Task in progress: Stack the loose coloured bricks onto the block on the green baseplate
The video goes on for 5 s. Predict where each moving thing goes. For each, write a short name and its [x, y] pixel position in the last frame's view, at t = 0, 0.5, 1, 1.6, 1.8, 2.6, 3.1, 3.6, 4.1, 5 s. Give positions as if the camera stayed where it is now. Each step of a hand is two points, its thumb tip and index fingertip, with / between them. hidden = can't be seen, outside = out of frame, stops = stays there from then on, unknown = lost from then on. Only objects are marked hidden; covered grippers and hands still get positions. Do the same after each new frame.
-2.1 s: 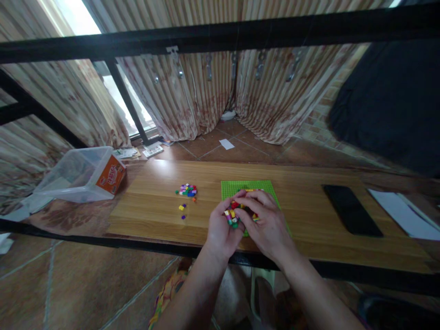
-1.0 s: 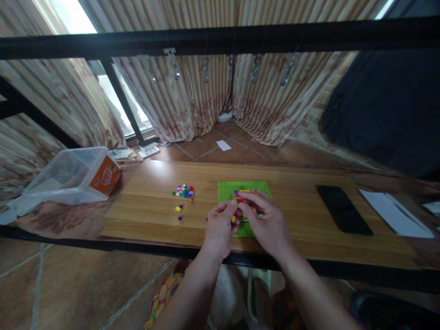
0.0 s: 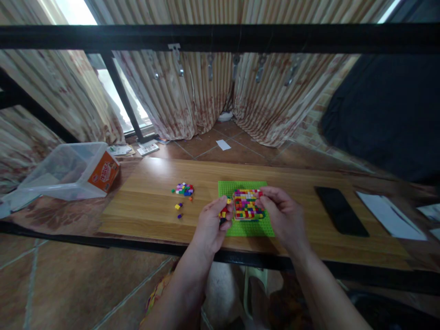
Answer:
handful of coloured bricks: [224, 212] [223, 212] [223, 211] [223, 211] [225, 211] [235, 215] [240, 218] [231, 215] stops
small red brick: [261, 193] [269, 194] [257, 203] [255, 204] [255, 204] hidden hidden hidden hidden hidden
small yellow brick: [229, 201] [228, 200] [228, 200] [228, 200] [230, 201] [241, 203] [249, 204] [268, 201] [255, 203] [256, 203]
left hand: [233, 198]/[229, 205] [231, 196]/[227, 205] [230, 196]/[226, 204] [231, 197]/[227, 205] [233, 198]/[229, 206] [246, 201]/[239, 209] [250, 203]/[246, 211] [243, 200]/[240, 208] stops
right hand: [260, 197]/[259, 191] [267, 197]/[267, 192] [258, 205]/[256, 205] [255, 207]/[258, 204] [254, 206]/[258, 204] [250, 207]/[246, 198] [252, 205]/[244, 200] [270, 201]/[269, 197] [260, 203]/[255, 205] [255, 201]/[260, 207]

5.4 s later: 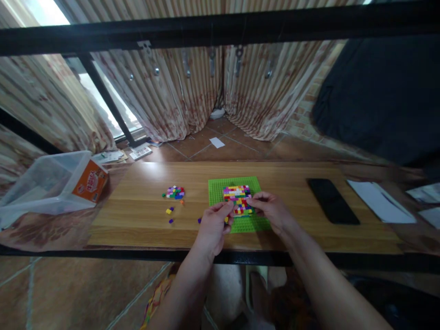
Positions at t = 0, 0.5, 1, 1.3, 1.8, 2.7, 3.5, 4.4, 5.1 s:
handful of coloured bricks: [226, 219] [230, 220] [234, 224] [229, 222] [220, 216] [220, 218] [160, 211] [169, 213] [203, 207]
small dark green brick: hidden [239, 205] [241, 211] [254, 202] [250, 199] [248, 199] hidden hidden hidden
small purple brick: [199, 221] [199, 221] [199, 221] [199, 221] hidden hidden [196, 225] [249, 201] [248, 202]
left hand: [238, 203]/[234, 211] [241, 204]/[236, 212] [246, 208]/[242, 219] [241, 205]/[241, 212] [229, 200]/[230, 205] [229, 201]/[230, 207] [155, 195]/[157, 197] [169, 196]/[169, 195] [206, 193]/[208, 192]
right hand: [244, 199]/[251, 203] [246, 206]/[240, 199] [245, 213]/[240, 215] [256, 206]/[252, 205] [252, 201]/[250, 200] [247, 200]/[250, 200] [203, 227]/[198, 228] [249, 206]/[247, 201] [250, 202]/[248, 203]

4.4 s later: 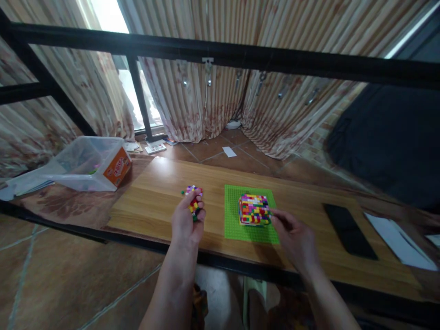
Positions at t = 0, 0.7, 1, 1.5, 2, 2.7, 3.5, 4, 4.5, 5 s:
handful of coloured bricks: [195, 208] [227, 210] [226, 210] [227, 211] [240, 216] [248, 221] hidden hidden hidden [245, 222]
small yellow brick: hidden hidden hidden hidden hidden [255, 208] [260, 207] [278, 204] [266, 212] hidden
left hand: [197, 193]/[198, 192] [231, 196]/[233, 196] [230, 197]/[232, 196] [231, 198]/[235, 197] [235, 201]/[243, 197] [251, 205]/[256, 201] [265, 209]/[263, 221] [256, 206]/[255, 219] [246, 202]/[245, 213] [249, 210]/[252, 216]
right hand: [270, 217]/[267, 213] [271, 214]/[268, 215] [267, 213]/[268, 212] [267, 212]/[268, 211] [278, 207]/[276, 210] [259, 210]/[252, 209] [264, 208]/[260, 214] [277, 205]/[275, 206] [266, 212]/[264, 214] [263, 213]/[261, 212]

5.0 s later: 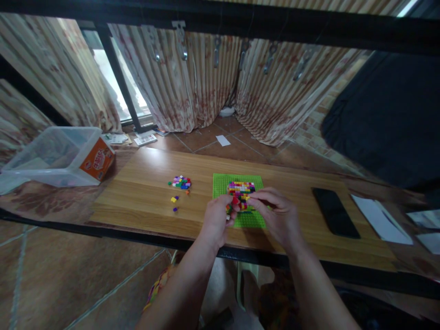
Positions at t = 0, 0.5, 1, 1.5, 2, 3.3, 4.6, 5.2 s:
handful of coloured bricks: [230, 211] [233, 212] [231, 211] [224, 208] [223, 208] [232, 212] [221, 206] [222, 206]
left hand: [234, 198]/[236, 204] [238, 201]/[237, 202] [238, 200]/[238, 202] [230, 195]/[230, 199] [230, 194]/[230, 199] [244, 199]/[241, 205] [225, 189]/[230, 195] [225, 189]/[231, 195]
right hand: [248, 201]/[246, 200] [238, 211]/[234, 210] [245, 206]/[236, 203] [254, 200]/[247, 200] [252, 200]/[251, 197] [242, 205]/[236, 198] [249, 200]/[247, 201] [247, 198]/[251, 197]

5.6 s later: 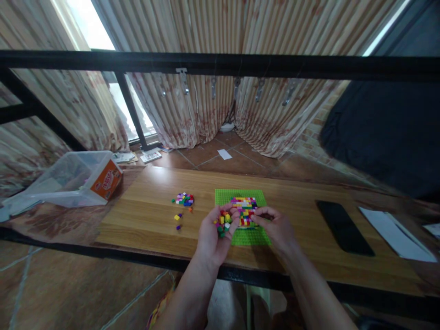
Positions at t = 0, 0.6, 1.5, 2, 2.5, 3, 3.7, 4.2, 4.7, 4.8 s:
small white brick: [227, 225] [232, 223] [257, 211] [247, 217] [248, 217] hidden hidden hidden hidden hidden
right hand: [251, 214]/[254, 215] [234, 228]/[228, 220] [255, 213]/[252, 209] [248, 216]/[246, 215] [247, 217]/[249, 213] [246, 216]/[249, 213] [240, 215]/[235, 213] [246, 215]/[239, 214] [245, 215]/[242, 215] [245, 215]/[243, 216]

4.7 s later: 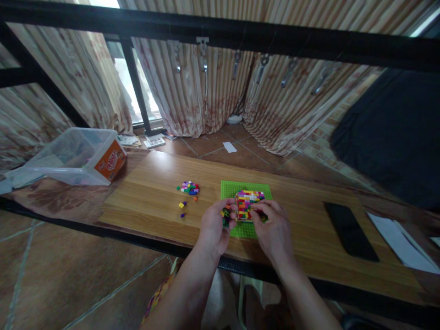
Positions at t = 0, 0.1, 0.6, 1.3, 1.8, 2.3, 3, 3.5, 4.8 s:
handful of coloured bricks: [226, 215] [226, 216] [225, 215] [233, 218] [235, 220] [238, 220] [231, 216] [229, 216] [227, 215]
left hand: [231, 202]/[234, 201] [231, 202]/[234, 201] [229, 201]/[232, 200] [232, 202]/[242, 203] [241, 207]/[245, 209] [247, 202]/[247, 214] [240, 201]/[240, 209] [236, 200]/[235, 207] [233, 200]/[234, 207]
right hand: [253, 209]/[249, 209] [253, 209]/[250, 210] [254, 208]/[252, 211] [253, 209]/[248, 205] [244, 214]/[238, 210] [251, 210]/[244, 206] [270, 204]/[268, 201] [264, 207]/[256, 200] [251, 209]/[250, 213]

